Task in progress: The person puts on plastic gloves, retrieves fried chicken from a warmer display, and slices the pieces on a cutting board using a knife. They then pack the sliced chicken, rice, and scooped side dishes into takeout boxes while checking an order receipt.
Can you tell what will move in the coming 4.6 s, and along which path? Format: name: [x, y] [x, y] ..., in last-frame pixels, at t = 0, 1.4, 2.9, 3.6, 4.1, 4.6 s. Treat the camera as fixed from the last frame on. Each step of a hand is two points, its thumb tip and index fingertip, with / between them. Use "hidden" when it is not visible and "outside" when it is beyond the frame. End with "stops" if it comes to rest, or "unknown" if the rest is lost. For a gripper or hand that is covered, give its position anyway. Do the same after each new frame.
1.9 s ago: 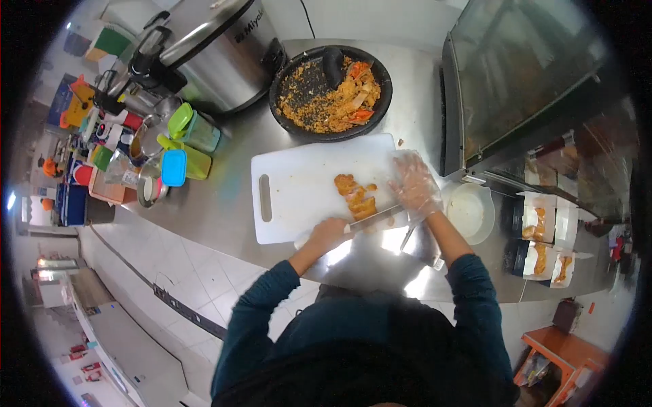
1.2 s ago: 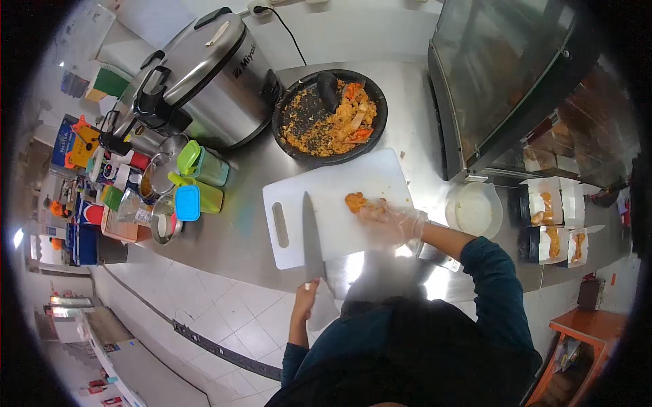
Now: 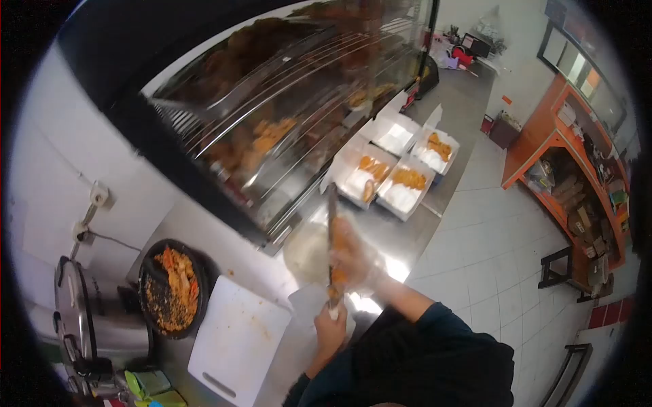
large kitchen knife: [332, 249] [380, 194] [233, 359] [252, 324] [261, 300] [177, 334]
white paper tissue: [341, 324] [357, 272] [285, 386] [276, 374] [324, 345] [234, 362]
sliced fried chicken cutlet: [339, 259] [404, 137] stops
left hand: [341, 300]/[336, 298] [377, 221]/[372, 232] [258, 375]/[267, 379] [265, 350]/[270, 357] [299, 328]/[302, 330] [205, 352]/[217, 353]
right hand: [332, 281]/[332, 251] [400, 129]/[400, 125] [237, 281]/[225, 276] [245, 313]/[240, 291] [257, 319]/[248, 300] [161, 309]/[157, 302]

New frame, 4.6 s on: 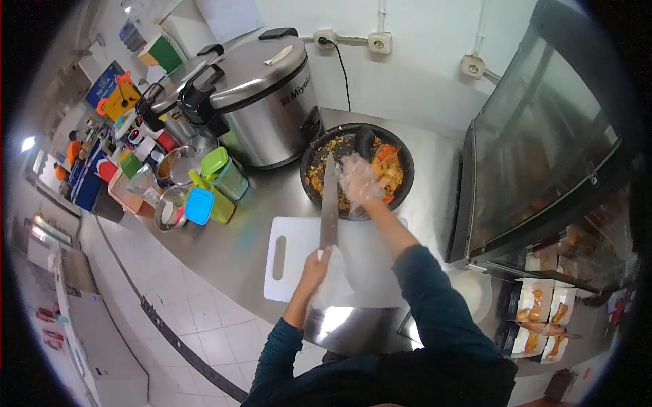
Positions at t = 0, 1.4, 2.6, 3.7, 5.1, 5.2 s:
large kitchen knife: [329, 207] [350, 198] hidden hidden hidden hidden
white paper tissue: [333, 280] [308, 207] stops
sliced fried chicken cutlet: [560, 311] [560, 311] [560, 311] [560, 311] [560, 341] [566, 338]
orange takeout box: [532, 302] [532, 302] [532, 302] [532, 302] [540, 353] [548, 350]
orange takeout box: [561, 306] [561, 306] [561, 306] [561, 306] [555, 341] [561, 337]
orange takeout box: [526, 341] [526, 341] [526, 341] [573, 339] [599, 318] [599, 318]
orange takeout box: [554, 346] [554, 346] [554, 346] [574, 346] [599, 318] [599, 318]
printed order receipt: hidden hidden hidden [566, 331] [551, 349] [559, 343]
left hand: [330, 248]/[332, 256] [386, 208]/[387, 198] unknown
right hand: [345, 176]/[347, 167] [360, 267]/[378, 247] outside/[513, 403] [589, 344]/[588, 344] [565, 354]/[569, 344] [571, 349]/[573, 341]

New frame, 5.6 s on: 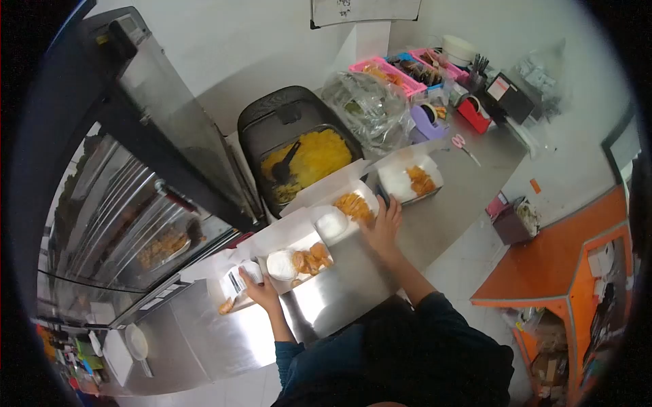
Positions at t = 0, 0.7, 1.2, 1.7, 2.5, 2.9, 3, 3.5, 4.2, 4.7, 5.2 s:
orange takeout box: [232, 287] [287, 254] stops
orange takeout box: [344, 214] [395, 177] [392, 180] stops
printed order receipt: [242, 277] [381, 192] [462, 141] [475, 136] [461, 143] [463, 137] [463, 137] [458, 145] [459, 141] [460, 138] [462, 146]
bunch of brown sauce packets: hidden hidden hidden hidden [411, 63] [411, 63] [411, 63] [411, 63] [411, 60] [415, 47] [427, 35]
left hand: [263, 276]/[237, 269] [398, 198]/[363, 190] [472, 164]/[451, 122] [478, 149]/[462, 127] [464, 149]/[455, 135] [464, 140]/[457, 131] [465, 140]/[457, 132] [459, 147]/[451, 143] [453, 158]/[449, 154] [464, 142]/[455, 134] [469, 155]/[460, 143]
right hand: [362, 222]/[376, 200] [422, 177]/[417, 161] [481, 166]/[464, 131] [493, 147]/[490, 137] [433, 76]/[425, 70] [423, 79]/[419, 74] [425, 71]/[423, 66] [432, 75]/[430, 75] [414, 53]/[414, 53] [419, 37]/[418, 38] [428, 24]/[426, 30]

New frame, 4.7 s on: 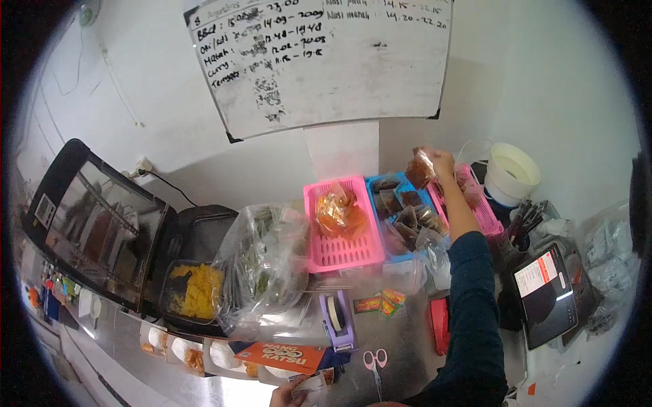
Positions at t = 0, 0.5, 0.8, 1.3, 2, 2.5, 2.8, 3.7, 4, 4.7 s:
printed order receipt: [309, 385] [291, 396] outside outside outside outside outside [196, 397] [212, 401] [166, 402]
bunch of brown sauce packets: [420, 169] [403, 167] [321, 321] [272, 351] [218, 343] [191, 335] [195, 344] stops
single brown sauce packet: hidden hidden hidden hidden hidden hidden hidden hidden [400, 220] [157, 364]
left hand: [309, 393]/[307, 377] outside/[290, 392] outside outside outside outside outside [200, 405]/[194, 393] outside/[208, 393] outside/[159, 395]
right hand: [429, 153]/[430, 153] [405, 144]/[403, 154] [293, 315]/[292, 308] [257, 362]/[244, 353] [190, 354]/[188, 349] [171, 347]/[170, 342] [240, 353]/[238, 350] [260, 297]/[272, 292] [396, 208]/[399, 209] [159, 332]/[163, 329]

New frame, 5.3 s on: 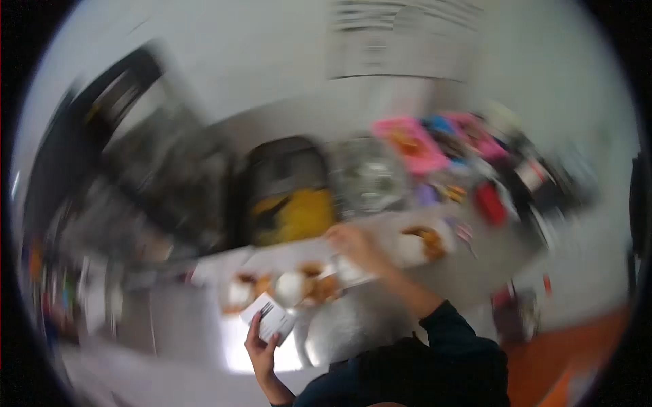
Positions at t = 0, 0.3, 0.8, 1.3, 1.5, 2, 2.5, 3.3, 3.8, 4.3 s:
printed order receipt: [269, 318] [375, 294] [532, 388] hidden hidden outside hidden hidden hidden hidden
left hand: [281, 334]/[261, 312] [373, 308]/[375, 276] [539, 377]/[542, 372] unknown
right hand: [328, 245]/[327, 238] [391, 316]/[406, 279] [522, 400]/[535, 389] outside unknown

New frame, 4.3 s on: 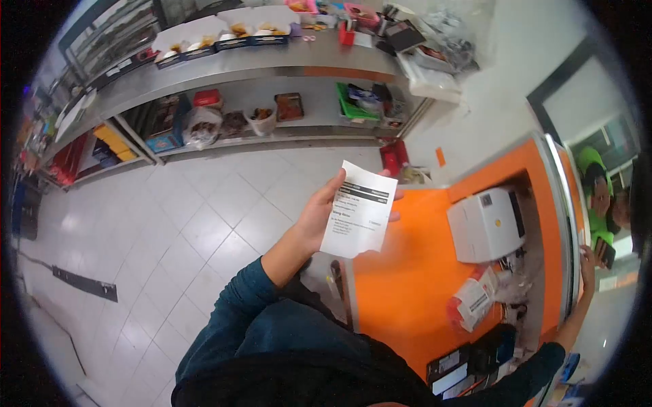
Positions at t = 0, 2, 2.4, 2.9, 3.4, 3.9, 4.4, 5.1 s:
orange takeout box: [171, 55] [192, 73] stops
orange takeout box: [201, 47] [249, 103] [252, 100] [256, 98] [258, 98] [254, 103] [256, 105] [266, 107]
orange takeout box: [235, 39] [274, 51] [286, 61] [280, 55] stops
printed order receipt: [359, 211] [216, 76] [234, 64] [236, 70] [237, 72] [239, 72] [244, 68] [244, 56]
black mesh food cover: [243, 21] [243, 21] [243, 21] [250, 30] [241, 22] [219, 3] [220, 14] [220, 14]
black serving scoop: hidden [230, 24] [230, 24] [230, 24] [230, 24] [230, 24] [239, 34] [237, 36]
left hand: [332, 161]/[379, 169] [221, 68]/[218, 76] [241, 57]/[249, 52] [241, 62]/[249, 58] [242, 62]/[250, 57] [243, 64]/[250, 59] [244, 58]/[247, 61] [234, 49]/[244, 52]
right hand: [583, 252]/[582, 247] [249, 24]/[257, 16] [266, 62]/[270, 64] [287, 41]/[282, 50] [274, 27]/[281, 32] [203, 12]/[206, 12] [248, 30]/[245, 29] [245, 36]/[240, 32]

